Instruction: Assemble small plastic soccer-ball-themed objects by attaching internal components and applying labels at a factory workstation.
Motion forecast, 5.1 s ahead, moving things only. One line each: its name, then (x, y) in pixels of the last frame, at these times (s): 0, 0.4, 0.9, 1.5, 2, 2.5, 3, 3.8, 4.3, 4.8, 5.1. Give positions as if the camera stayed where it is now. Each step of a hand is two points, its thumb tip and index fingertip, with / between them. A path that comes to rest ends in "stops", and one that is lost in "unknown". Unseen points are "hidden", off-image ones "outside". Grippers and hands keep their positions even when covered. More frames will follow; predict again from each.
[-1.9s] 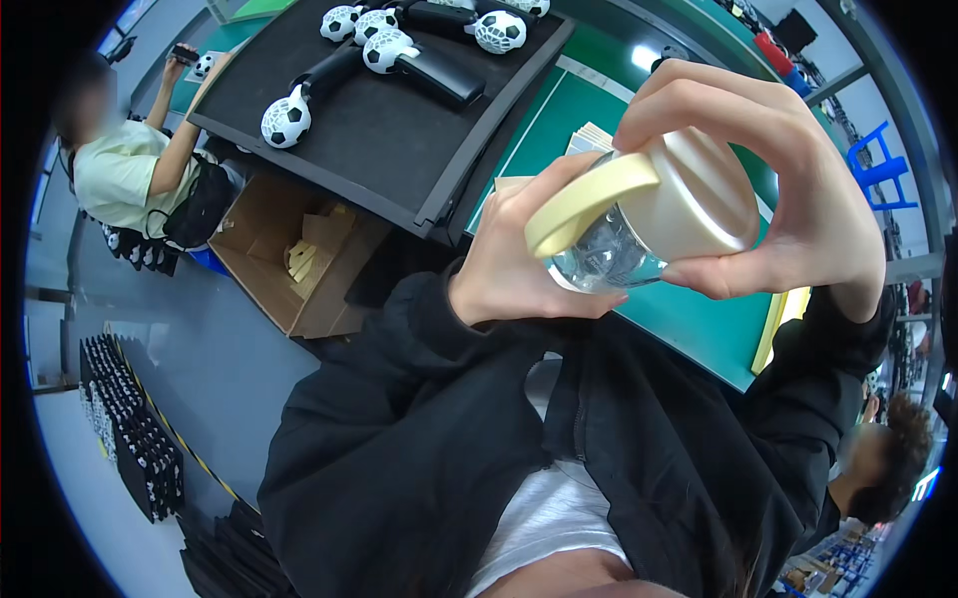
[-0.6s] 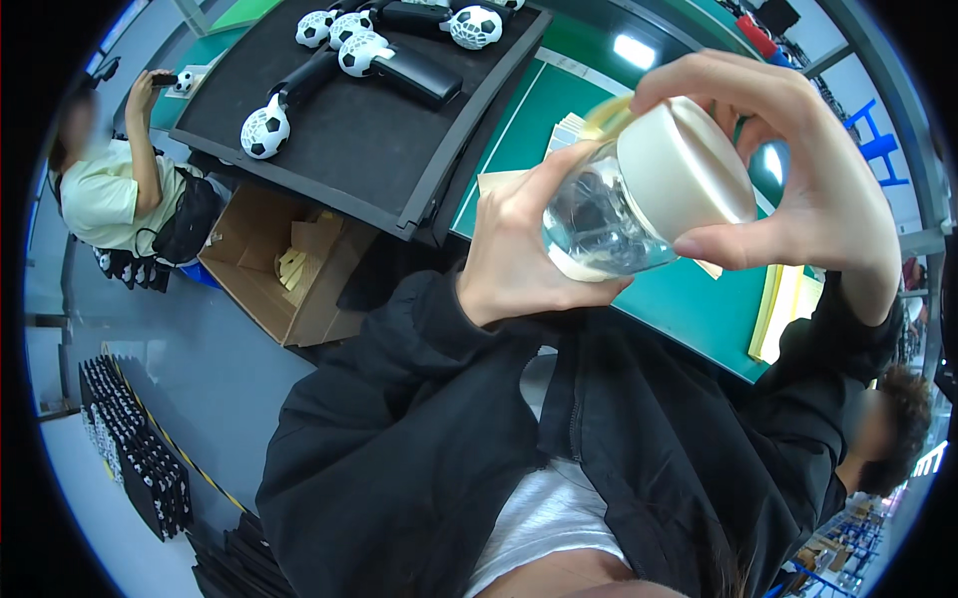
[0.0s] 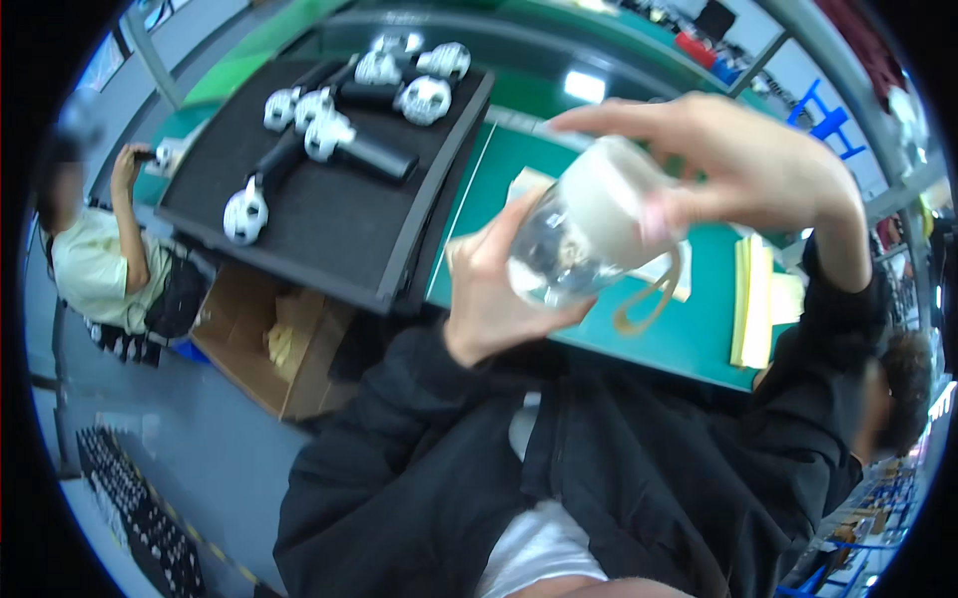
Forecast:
clear water bottle with cream lid and yellow strap: (587, 227) (626, 238) (709, 245) (689, 230) (675, 227) (760, 188) (847, 52) hidden hidden hidden hidden
left hand: (576, 297)/(544, 207) (623, 296)/(603, 189) (678, 312)/(686, 201) (660, 303)/(659, 191) (659, 304)/(656, 201) (770, 245)/(764, 151) unknown
right hand: (583, 279)/(559, 195) (697, 291)/(647, 175) (787, 248)/(741, 104) (720, 286)/(709, 143) (748, 222)/(735, 155) (852, 225)/(800, 69) unknown

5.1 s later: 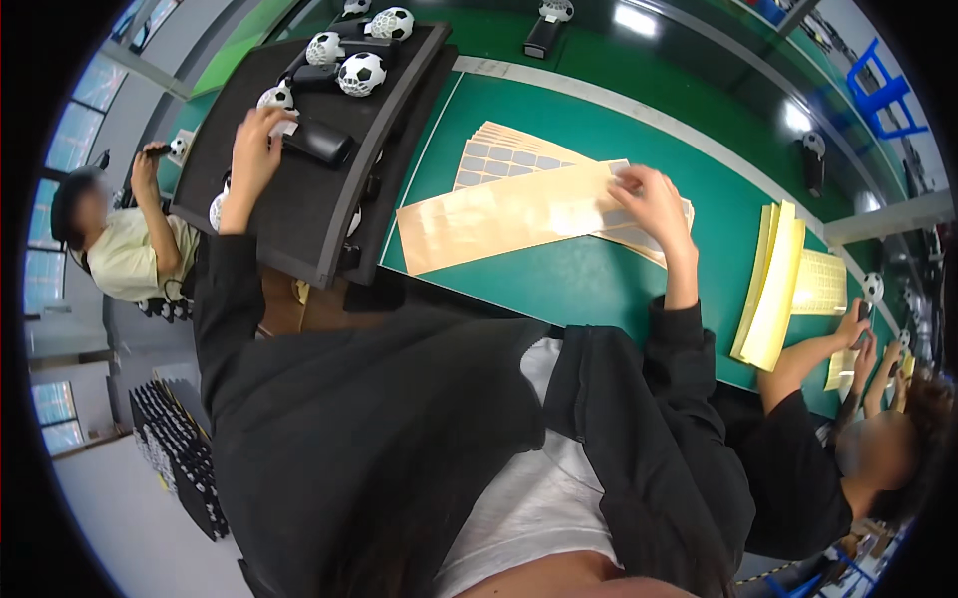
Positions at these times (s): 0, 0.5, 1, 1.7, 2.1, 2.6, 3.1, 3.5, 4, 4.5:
soccer-ball fan with black handle: (307, 139) (294, 140) (404, 277) (516, 228) (491, 180) (409, 168) (411, 180) (404, 176) (347, 116) (605, 41)
gray sticker label: hidden hidden hidden (649, 214) (560, 138) (509, 188) (506, 202) (508, 202) (505, 160) hidden
left hand: (281, 138)/(294, 114) (309, 154)/(315, 113) (373, 218)/(423, 203) (530, 174)/(553, 184) (540, 202)/(550, 143) (543, 218)/(526, 141) (548, 235)/(530, 168) (541, 230)/(524, 168) (517, 175)/(506, 113) (509, 464)/(537, 499)
right hand: (622, 186)/(625, 178) (621, 222)/(627, 205) (621, 226)/(626, 215) (637, 224)/(646, 212) (551, 136)/(572, 127) (512, 169)/(530, 176) (498, 194)/(521, 202) (499, 197)/(523, 208) (517, 181)/(529, 122) (627, 65)/(627, 56)

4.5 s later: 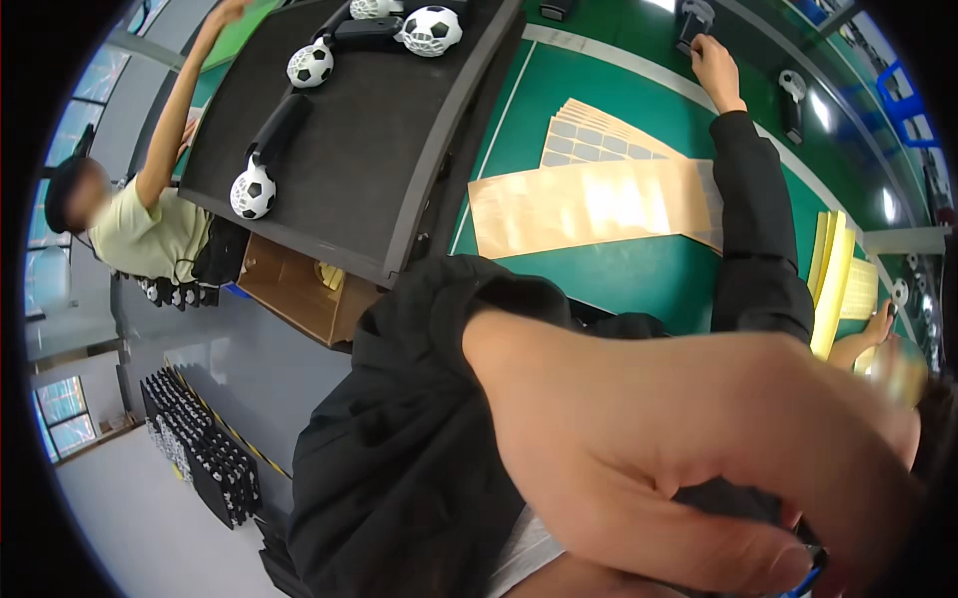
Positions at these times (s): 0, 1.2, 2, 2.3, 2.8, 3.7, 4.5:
soccer-ball fan with black handle: (693, 27) (803, 112) stops
soccer-ball fan with black handle: (316, 54) (302, 63) (600, 234) (652, 212) (634, 204) (651, 232) (651, 250)
tan backing sheet with gray stickers: (591, 205) (606, 196) (611, 195) (649, 212) (591, 231) stops
gray sticker label: hidden hidden hidden (704, 181) (732, 165) (679, 243) (672, 259)
left hand: (794, 527)/(801, 545) (311, 56)/(295, 57) (575, 194)/(610, 209) (664, 178)/(658, 178) (637, 159)/(638, 164) (686, 286)/(671, 191) (679, 299)/(673, 208)
right hand: (695, 50)/(696, 41) (698, 172)/(703, 164) (705, 172)/(708, 171) (707, 181)/(715, 180) (727, 168)/(737, 162) (703, 223)/(706, 233) (698, 237)/(702, 248)

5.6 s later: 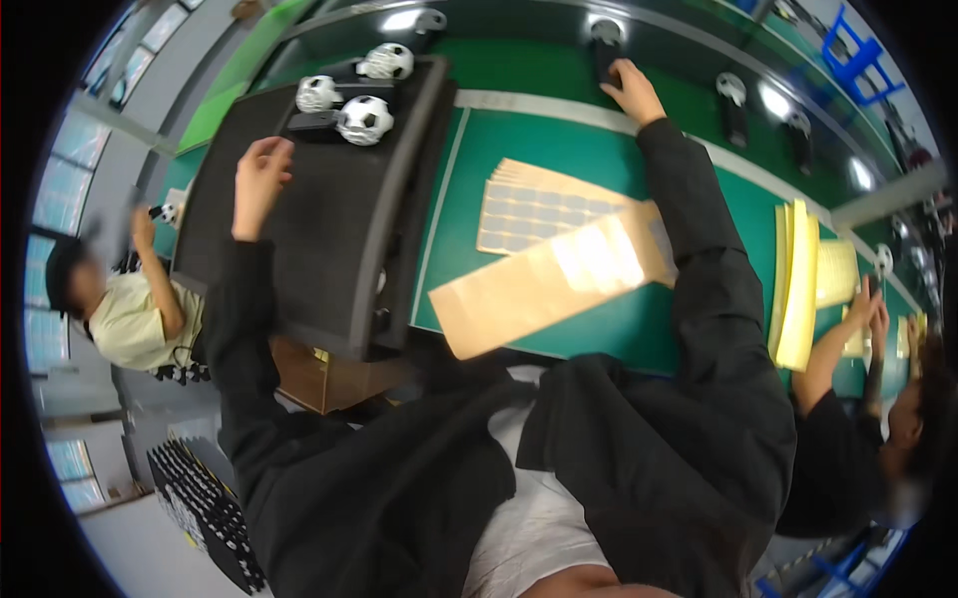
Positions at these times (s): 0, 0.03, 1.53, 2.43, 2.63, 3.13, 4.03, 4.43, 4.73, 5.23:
soccer-ball fan with black handle: (606, 52) (607, 51) (688, 93) stops
soccer-ball fan with black handle: (346, 123) (346, 123) (605, 241) (567, 214) (568, 239) (573, 262) (575, 258) (583, 266) (585, 268) (553, 262)
tan backing sheet with gray stickers: (551, 278) (551, 278) (570, 271) (511, 305) stops
gray sticker label: hidden hidden hidden (689, 195) (596, 237) (581, 272) (578, 265) (586, 276) (588, 279) (555, 269)
left hand: (296, 151)/(294, 156) (283, 136)/(282, 144) (620, 167)/(626, 183) (604, 242)/(584, 175) (616, 285)/(578, 216) (620, 308)/(581, 232) (614, 302)/(583, 224) (621, 315)/(592, 231) (619, 311)/(594, 234) (572, 290)/(555, 203)
right hand: (614, 84)/(616, 71) (610, 85)/(611, 75) (660, 229)/(667, 229) (677, 204)/(683, 206) (609, 225)/(620, 233) (593, 257)/(609, 266) (588, 249)/(608, 254) (597, 261)/(618, 266) (596, 264)/(620, 269) (593, 249)/(619, 223)

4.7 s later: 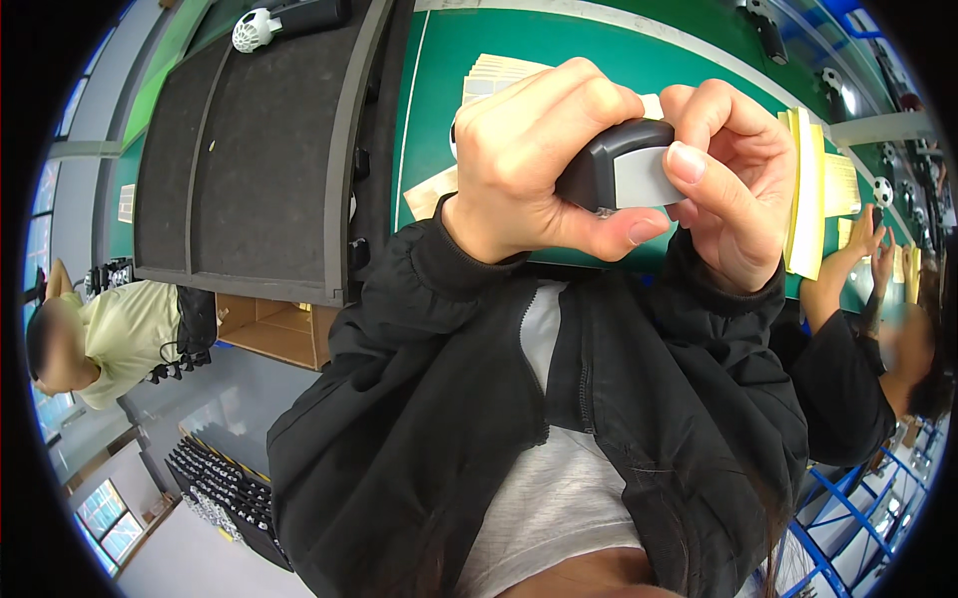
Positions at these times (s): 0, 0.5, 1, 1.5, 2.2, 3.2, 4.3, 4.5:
soccer-ball fan with black handle: (617, 166) (579, 158) outside (738, 48) stops
soccer-ball fan with black handle: outside outside outside outside (560, 53) (574, 63) stops
black foam tray: (250, 160) (250, 160) (250, 160) (250, 160) (234, 174) (323, 578) (364, 445) (372, 412)
gray sticker label: (647, 178) (593, 166) outside hidden hidden hidden hidden hidden
left hand: (677, 220)/(637, 121) (620, 193)/(584, 81) (580, 118)/(556, 73) (550, 168)/(547, 141) (330, 260)/(305, 223) outside (336, 490)/(312, 484) (328, 430)/(307, 426)
right hand: (658, 158)/(687, 167) (647, 139)/(676, 108) outside outside (608, 69)/(602, 43) (613, 61)/(604, 51) (611, 66)/(602, 54) (616, 69)/(605, 55)

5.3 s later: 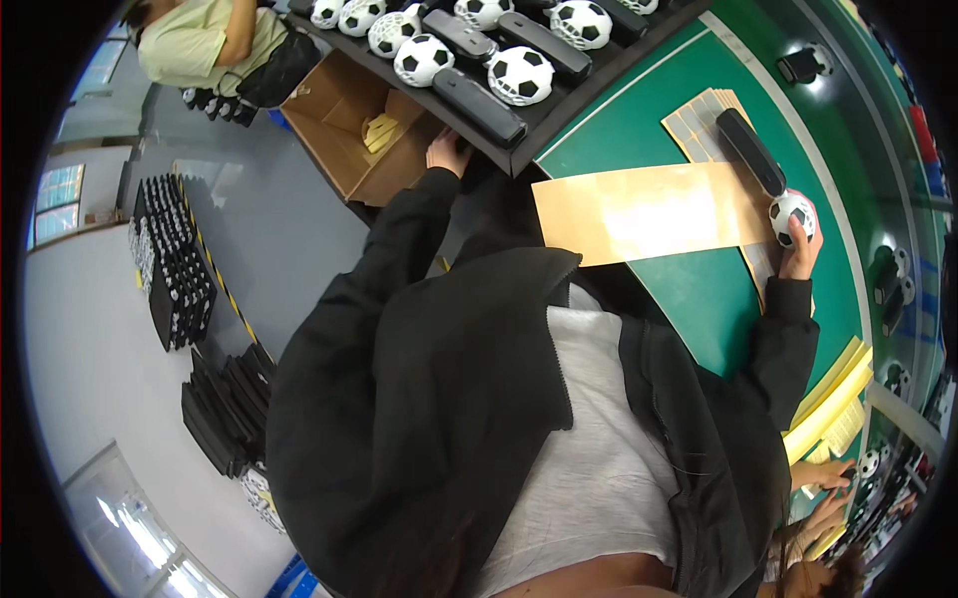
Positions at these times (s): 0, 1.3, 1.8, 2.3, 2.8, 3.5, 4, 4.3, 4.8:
soccer-ball fan with black handle: (769, 179) (714, 224) (722, 225) (746, 202) (719, 188) (718, 261) (715, 269) (715, 266) hidden
gray sticker label: hidden hidden hidden (796, 170) (806, 195) (735, 273) (729, 281) stops
left hand: (466, 149)/(459, 131) (749, 190)/(746, 205) (755, 187)/(758, 196) (771, 236)/(785, 165) (727, 219)/(746, 166) (718, 311)/(752, 244) (709, 316)/(746, 245) (715, 313)/(750, 253) unknown
right hand: (789, 219)/(789, 194) (771, 229)/(776, 206) (775, 248)/(781, 249) (810, 175)/(821, 176) (808, 203)/(801, 205) (755, 270)/(755, 277) (747, 281)/(750, 291) stops

